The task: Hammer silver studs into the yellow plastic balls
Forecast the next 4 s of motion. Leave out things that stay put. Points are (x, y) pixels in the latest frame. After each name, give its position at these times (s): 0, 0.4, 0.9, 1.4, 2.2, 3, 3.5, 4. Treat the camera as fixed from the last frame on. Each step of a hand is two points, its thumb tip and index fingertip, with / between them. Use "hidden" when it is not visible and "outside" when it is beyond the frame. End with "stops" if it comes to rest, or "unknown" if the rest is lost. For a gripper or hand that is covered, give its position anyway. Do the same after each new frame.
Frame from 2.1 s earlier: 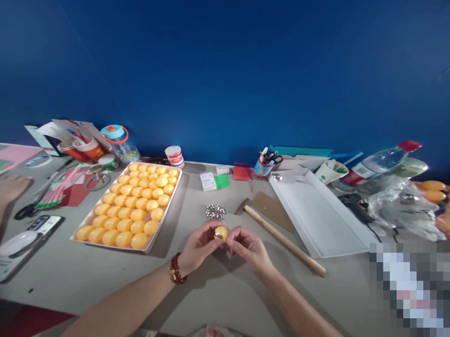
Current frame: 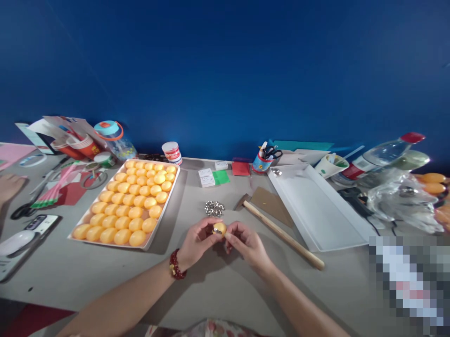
yellow plastic ball with silver studs: (219, 229) (220, 229) (219, 229) (219, 229) (216, 225) (210, 218) stops
wooden-handled hammer: (278, 232) (278, 232) (278, 232) (278, 232) (279, 232) (256, 233) stops
left hand: (220, 235)/(221, 222) (221, 235)/(221, 223) (220, 235)/(221, 223) (220, 235)/(221, 223) (215, 230)/(216, 217) (212, 222)/(212, 212) stops
right hand: (228, 233)/(228, 237) (228, 234)/(229, 238) (227, 233)/(228, 237) (226, 232)/(229, 237) (260, 217)/(260, 214) (250, 227)/(240, 222) (246, 228)/(236, 222) (245, 228)/(236, 221)

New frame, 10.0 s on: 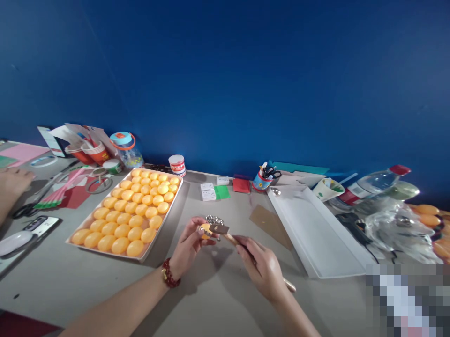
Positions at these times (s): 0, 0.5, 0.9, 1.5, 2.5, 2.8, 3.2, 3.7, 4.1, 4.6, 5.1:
left hand: (204, 230)/(205, 224) (207, 233)/(206, 224) (209, 237)/(207, 225) (212, 240)/(209, 227) (210, 235)/(211, 222) (208, 233)/(209, 223) (207, 233)/(209, 224) (204, 230)/(209, 223) (203, 229)/(210, 223) (204, 230)/(210, 222) (210, 236)/(212, 229)

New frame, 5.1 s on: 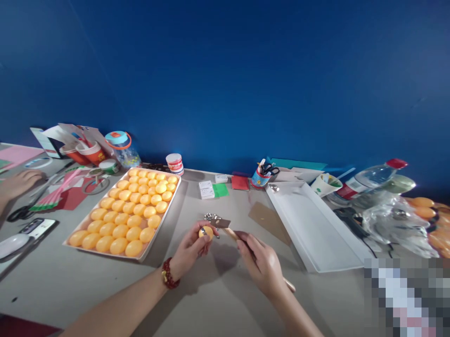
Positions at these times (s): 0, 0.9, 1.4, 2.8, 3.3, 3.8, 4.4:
wooden-handled hammer: (252, 254) (252, 253) (252, 253) (253, 252) (273, 245) (278, 246) (275, 249)
left hand: (209, 234)/(211, 228) (202, 227)/(209, 232) (200, 228)/(211, 228) (210, 236)/(209, 226) (201, 228)/(205, 222) (203, 229)/(207, 222) (210, 240)/(212, 226)
right hand: (242, 243)/(234, 237) (243, 243)/(235, 237) (243, 242)/(236, 237) (244, 241)/(238, 236) (259, 225)/(256, 221) (258, 226)/(256, 222) (230, 248)/(217, 236)

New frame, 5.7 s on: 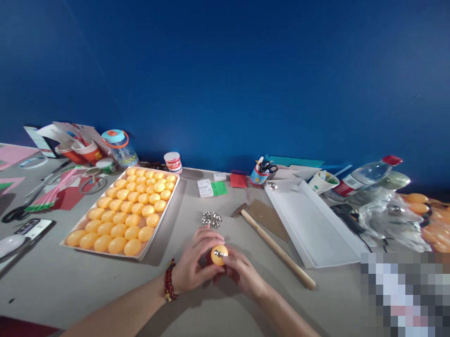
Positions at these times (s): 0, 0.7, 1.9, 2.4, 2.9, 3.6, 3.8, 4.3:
yellow plastic ball with silver studs: (219, 255) (222, 263) (222, 258) (224, 254) (221, 249) (218, 250) (199, 226) (203, 227)
left hand: (221, 267)/(224, 245) (223, 276)/(235, 254) (225, 270)/(232, 241) (222, 264)/(228, 238) (223, 262)/(227, 240) (218, 259)/(221, 239) (202, 232)/(201, 219) (205, 233)/(205, 219)
right hand: (222, 256)/(213, 259) (211, 267)/(210, 269) (214, 268)/(214, 257) (225, 251)/(218, 250) (232, 243)/(219, 247) (226, 249)/(222, 249) (227, 238)/(226, 242) (222, 233)/(220, 237)

